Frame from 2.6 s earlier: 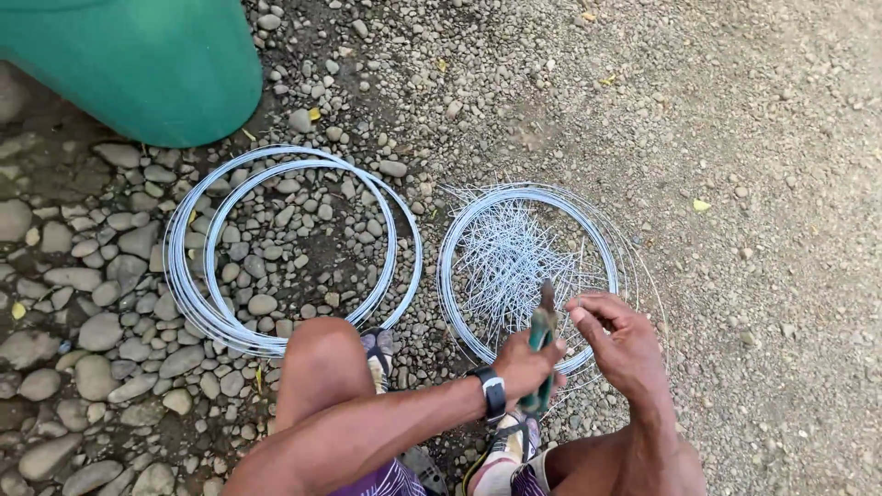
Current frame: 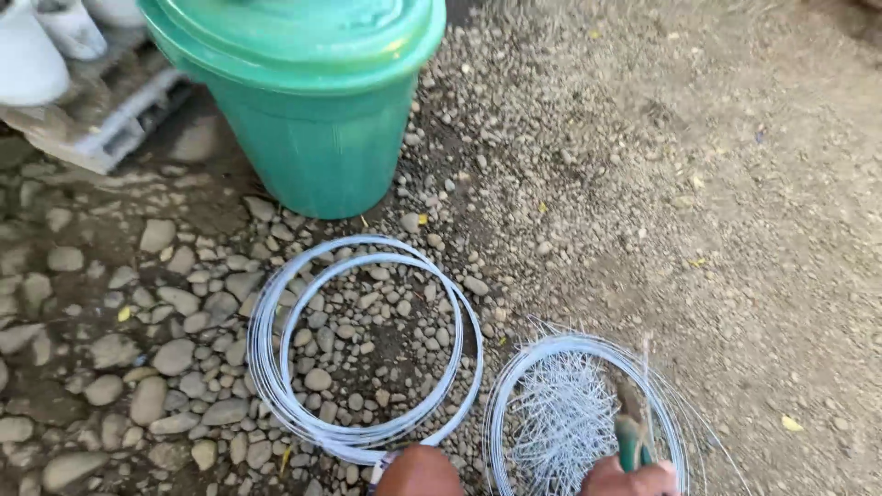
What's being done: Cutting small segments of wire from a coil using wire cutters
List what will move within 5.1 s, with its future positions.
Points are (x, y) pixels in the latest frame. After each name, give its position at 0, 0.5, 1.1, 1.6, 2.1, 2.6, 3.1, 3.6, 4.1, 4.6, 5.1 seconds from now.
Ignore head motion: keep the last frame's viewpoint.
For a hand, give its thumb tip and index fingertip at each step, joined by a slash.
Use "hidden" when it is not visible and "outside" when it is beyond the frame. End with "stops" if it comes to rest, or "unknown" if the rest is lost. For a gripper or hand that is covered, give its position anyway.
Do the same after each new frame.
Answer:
green-handled wire cutters: (630, 430) (582, 451) (600, 466) (585, 459) outside (570, 444) (554, 487) (546, 490) (559, 402) (579, 478) (580, 478)
thin loose wire strand: (646, 379) outside outside outside outside outside outside outside outside (637, 490) (626, 482)
left hand: (663, 477)/(659, 482) (620, 464)/(610, 461) (635, 472)/(641, 484) (610, 474)/(597, 476) outside outside/(583, 476) outside outside (572, 432)/(569, 423) outside outside
right hand: (632, 473)/(601, 450) outside outside outside outside outside outside outside outside (633, 488)/(636, 486) (619, 493)/(621, 491)

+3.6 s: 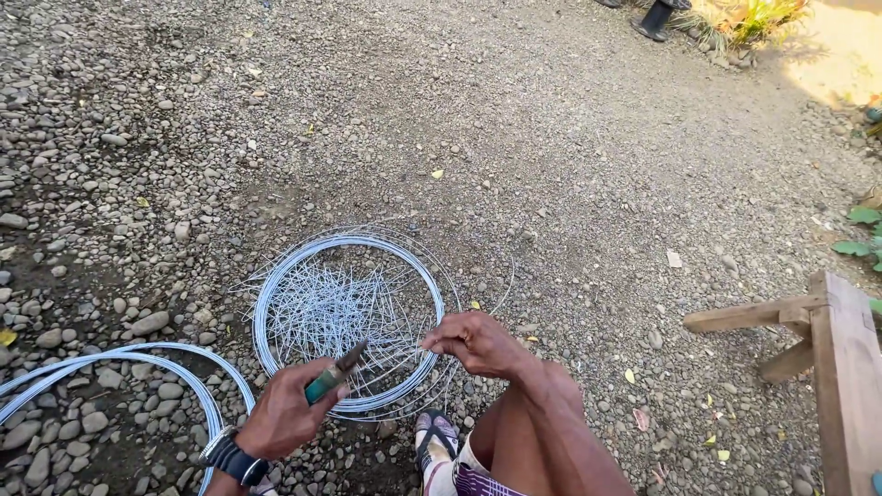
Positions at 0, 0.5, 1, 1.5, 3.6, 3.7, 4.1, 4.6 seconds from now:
green-handled wire cutters: (331, 378) (277, 313) (364, 340) (366, 339) (379, 311) (385, 327) (337, 343) (314, 336)
thin loose wire strand: (418, 346) (403, 310) (389, 311) (383, 313) hidden (406, 254) (363, 313) (328, 314)
left hand: (343, 387)/(338, 394) (302, 324)/(302, 319) (368, 369)/(362, 366) (368, 366)/(363, 369) (388, 333)/(386, 336) (396, 338)/(396, 352) (368, 340)/(358, 335) (335, 323)/(337, 324)
right hand: (436, 344)/(426, 351) (405, 320)/(404, 301) (386, 312)/(387, 309) (384, 324)/(385, 322) unknown

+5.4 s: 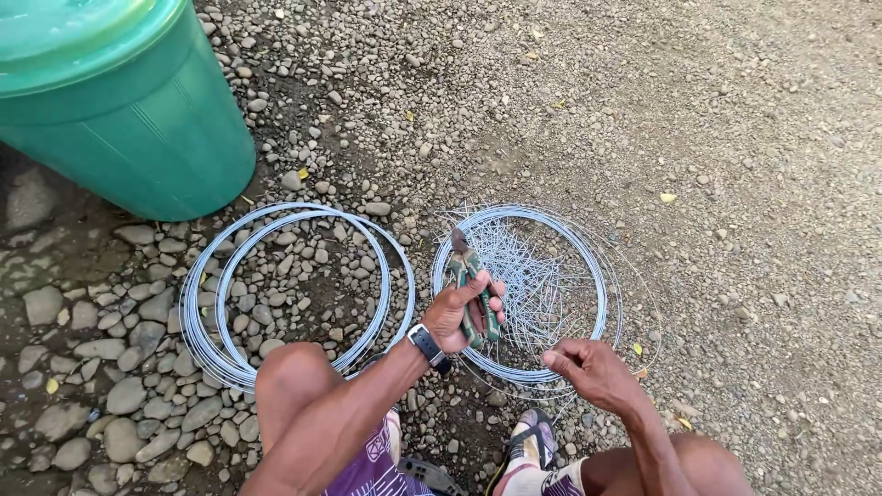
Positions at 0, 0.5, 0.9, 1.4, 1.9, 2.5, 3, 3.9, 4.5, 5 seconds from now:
green-handled wire cutters: (471, 280) (517, 323) (514, 293) (523, 326) (540, 332) (528, 335) (530, 349) (544, 329) (514, 313) (460, 288)
thin loose wire strand: (546, 357) (684, 309) (631, 336) (592, 320) (578, 320) (588, 360) (596, 383) (562, 308) (529, 295) (545, 345)
left hand: (485, 274)/(496, 287) (533, 346)/(524, 353) (524, 315)/(521, 323) (516, 349)/(509, 343) (533, 354)/(526, 349) (534, 364)/(520, 353) (514, 361)/(512, 345) (569, 350)/(561, 350) (535, 310)/(534, 315) (474, 271)/(481, 280)
right hand: (547, 355)/(570, 378) (596, 347)/(624, 312) (617, 337)/(631, 324) (591, 320)/(593, 319) (576, 326)/(576, 324) (590, 370)/(585, 374) (595, 402)/(587, 395) (574, 308)/(567, 301) (534, 295)/(530, 286) (542, 340)/(554, 368)

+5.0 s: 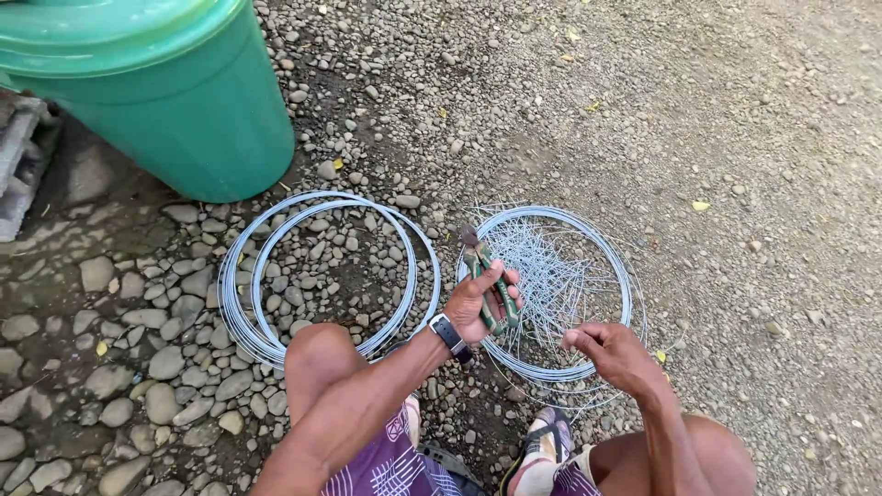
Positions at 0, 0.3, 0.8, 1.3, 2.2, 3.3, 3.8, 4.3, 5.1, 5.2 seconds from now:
green-handled wire cutters: (485, 277) (501, 297) (505, 290) (535, 308) (535, 311) (542, 325) (555, 334) (508, 214) (473, 186) (457, 185)
thin loose wire strand: (565, 338) (607, 328) (623, 325) (589, 302) (589, 327) (607, 352) (663, 315) (693, 347) (623, 277) (623, 277)
left hand: (500, 262)/(506, 270) (517, 304)/(516, 313) (524, 307)/(516, 318) (529, 335)/(523, 328) (542, 334)/(528, 330) (524, 343)/(524, 336) (535, 355)/(531, 345) (497, 239)/(507, 222) (481, 195)/(471, 191) (463, 197)/(454, 196)
right hand: (563, 332)/(573, 360) (590, 330)/(609, 312) (604, 333)/(618, 312) (594, 303)/(592, 298) (592, 334)/(584, 331) (609, 363)/(601, 366) (667, 308)/(659, 304) (692, 318)/(688, 307) (586, 300)/(585, 293) (569, 333)/(569, 323)

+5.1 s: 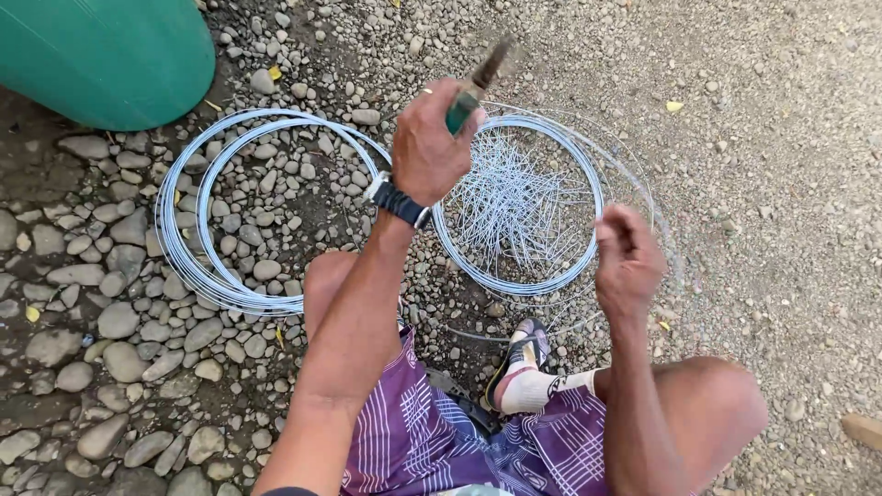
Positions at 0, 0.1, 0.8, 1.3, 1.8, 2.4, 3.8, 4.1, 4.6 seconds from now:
green-handled wire cutters: (471, 94) (450, 93) (426, 95) (478, 98) (481, 97) (459, 79) (434, 83) (405, 115) (503, 197)
single coil of pale blue wire: (518, 205) (518, 205) (518, 205) (518, 205) (524, 204) (558, 174) (501, 197) stops
thin loose wire strand: (648, 200) (648, 200) (648, 200) (648, 200) (648, 200) (675, 128) (585, 294) (640, 284) (513, 121)
left hand: (482, 105)/(470, 100) (458, 109)/(448, 107) (438, 113)/(429, 106) (475, 117)/(469, 108) (476, 119)/(471, 109) (467, 111)/(458, 102) (473, 99)/(464, 115) (432, 95)/(437, 120) (510, 178)/(521, 195)
right hand: (599, 223)/(599, 215) (568, 256)/(566, 245) (495, 295)/(508, 278) (476, 296)/(490, 283) (497, 289)/(502, 290) (558, 214)/(573, 237) (513, 316)/(501, 331) (583, 299)/(548, 293) (579, 247)/(594, 208)

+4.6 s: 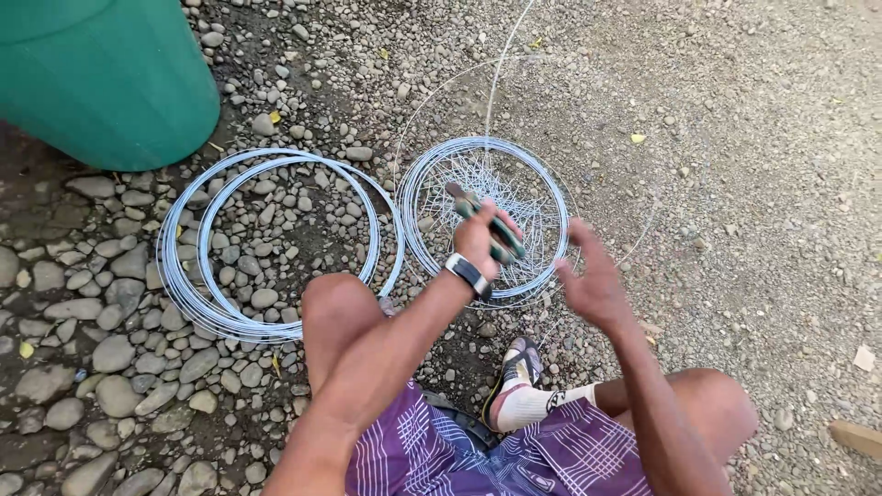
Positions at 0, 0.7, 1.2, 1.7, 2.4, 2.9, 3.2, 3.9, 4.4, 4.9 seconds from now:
green-handled wire cutters: (482, 220) (511, 242) (467, 237) (409, 273) (405, 271) (431, 253) (479, 220) (513, 238) (561, 272) (560, 277)
thin loose wire strand: (488, 145) (633, 259) (741, 293) (785, 225) (720, 229) (684, 179) (610, 232) (595, 317) (653, 234) (654, 228)
left hand: (487, 203)/(498, 217) (531, 238)/(531, 239) (485, 247)/(483, 255) (427, 282)/(421, 281) (418, 280)/(399, 278) (443, 263)/(438, 269) (497, 225)/(498, 226) (534, 234)/(537, 247) (584, 282)/(572, 300) (578, 284)/(569, 311)
right hand: (555, 260)/(564, 224) (627, 280)/(615, 266) (648, 285)/(641, 266) (733, 257)/(738, 241) (718, 270)/(708, 282) (682, 237)/(685, 213) (597, 278)/(583, 252) (580, 323)/(564, 306) (599, 249)/(595, 235) (587, 246)/(586, 243)

